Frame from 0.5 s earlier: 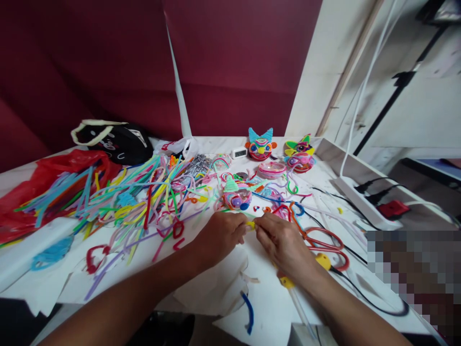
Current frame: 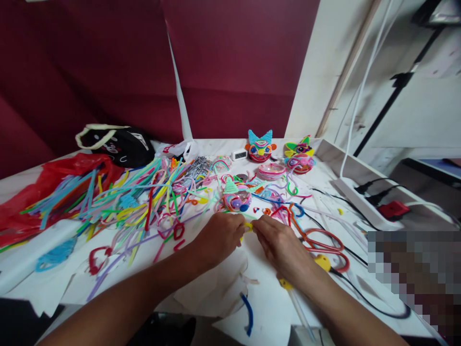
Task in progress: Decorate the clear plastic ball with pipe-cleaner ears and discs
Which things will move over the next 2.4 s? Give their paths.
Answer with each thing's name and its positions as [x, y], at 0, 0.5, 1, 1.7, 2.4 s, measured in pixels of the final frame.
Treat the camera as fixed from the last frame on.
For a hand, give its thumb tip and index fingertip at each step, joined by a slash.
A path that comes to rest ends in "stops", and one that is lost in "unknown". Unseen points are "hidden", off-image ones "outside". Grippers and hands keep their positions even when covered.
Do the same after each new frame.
yellow pipe-cleaner disc: [249, 226] [252, 221] [251, 217] [243, 218] [243, 218]
yellow hot glue gun: [285, 279] [285, 279] [285, 279] [285, 279] [281, 265]
left hand: [245, 226]/[241, 239] [254, 225]/[252, 230] [260, 221]/[253, 221] [251, 222]/[246, 220] [251, 222]/[248, 224]
right hand: [258, 229]/[251, 236] [260, 225]/[260, 239] [260, 221]/[257, 233] [301, 249]/[283, 241] [297, 269]/[284, 253]

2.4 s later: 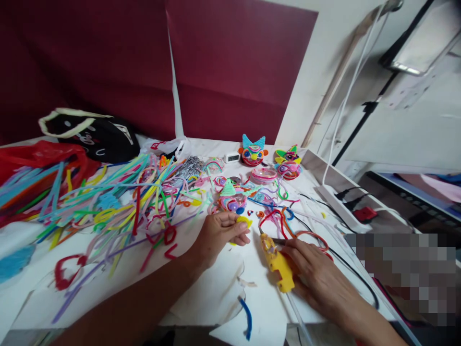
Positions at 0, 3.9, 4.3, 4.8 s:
yellow hot glue gun: [279, 266] [291, 273] [293, 274] [294, 276]
right hand: [292, 269]/[279, 255] [288, 272]/[287, 267] [289, 276]/[287, 268] [289, 279]/[286, 268]

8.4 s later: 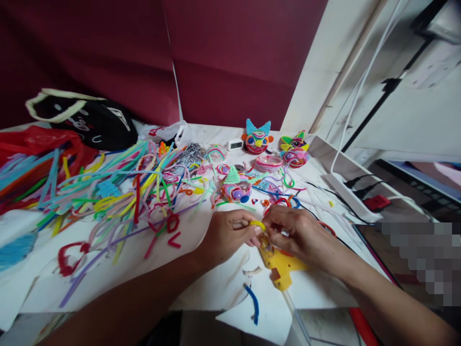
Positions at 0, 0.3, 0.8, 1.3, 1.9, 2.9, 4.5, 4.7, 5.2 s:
yellow pipe-cleaner disc: [257, 225] [256, 225] [257, 226] [257, 226] [265, 228] [258, 231] [258, 235] stops
left hand: [262, 230]/[259, 230] [262, 229]/[259, 229] [266, 236]/[259, 233] [262, 233]/[260, 231] [258, 219]/[254, 226] [252, 228]/[250, 241] [255, 233]/[252, 241] [256, 235]/[254, 243] [256, 235]/[254, 246]
right hand: [273, 231]/[268, 238] [270, 231]/[268, 239] [262, 230]/[265, 241] [262, 228]/[266, 241] [275, 229]/[277, 240] [269, 230]/[266, 240] [261, 235]/[264, 243] [265, 234]/[267, 244] [265, 236]/[268, 248]

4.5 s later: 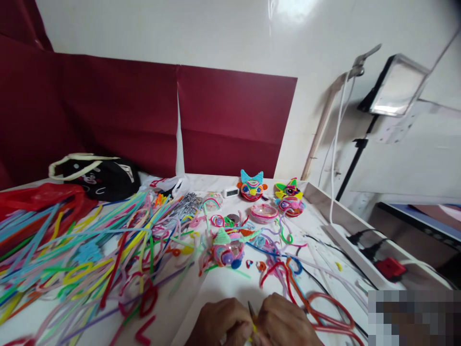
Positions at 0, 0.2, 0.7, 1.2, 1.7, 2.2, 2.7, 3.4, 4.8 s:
yellow pipe-cleaner disc: [252, 330] [255, 333] [256, 331] [257, 329] [258, 308] [250, 296] [248, 294] [248, 296] [253, 291]
left hand: [248, 327]/[245, 339] [249, 330]/[248, 344] [249, 331]/outside [250, 325]/[255, 335] [256, 319]/[253, 333] [254, 310]/[249, 319] [254, 306]/[247, 317] [252, 303]/[246, 316] [235, 302]/[241, 297]
right hand: [253, 335]/[262, 343] [258, 334]/outside [259, 337]/outside [264, 334]/outside [264, 319]/[272, 336] [250, 309]/[263, 317] [249, 304]/[259, 313] [251, 309]/[260, 315] [266, 291]/[263, 303]

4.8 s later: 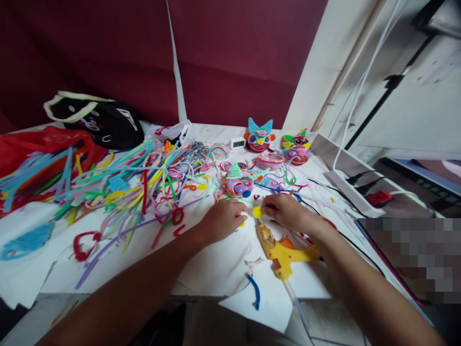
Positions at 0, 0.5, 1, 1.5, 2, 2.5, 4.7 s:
yellow pipe-cleaner disc: [257, 211] [246, 211] stops
left hand: [243, 216]/[247, 215] [238, 222]/[239, 224] [255, 211]/[249, 210] [249, 207]/[247, 213] [241, 213]/[239, 220] [241, 209]/[248, 208] [241, 201]/[230, 167]
right hand: [268, 210]/[265, 217] [255, 208]/[251, 213] [254, 213]/[258, 220] [265, 205]/[266, 211] [311, 228]/[310, 231] [327, 266]/[323, 262] unknown

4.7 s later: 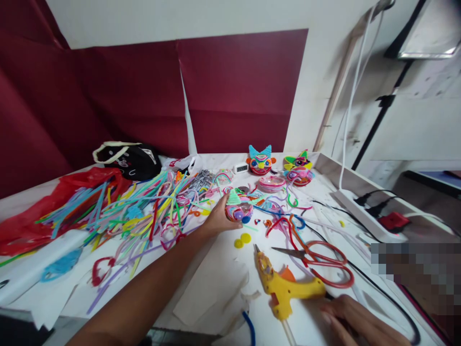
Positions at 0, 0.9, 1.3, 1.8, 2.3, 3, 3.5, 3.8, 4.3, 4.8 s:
yellow hot glue gun: [284, 289] [284, 289] [284, 289] [284, 289] [284, 289] [284, 289] [284, 289] [278, 288] [283, 281] [302, 239]
clear plastic ball with mint-green ears and blue nose: [239, 209] [233, 203] [226, 201] [225, 201] [225, 198] [224, 200] [226, 199] [226, 200] [225, 202] [226, 204]
left hand: [242, 226]/[232, 193] [241, 220]/[227, 189] [232, 219]/[222, 188] [230, 217]/[226, 193] [220, 213]/[227, 205] [217, 212]/[226, 194] [219, 211]/[226, 190] [217, 212]/[226, 199] [214, 215]/[224, 204] [211, 216]/[227, 205]

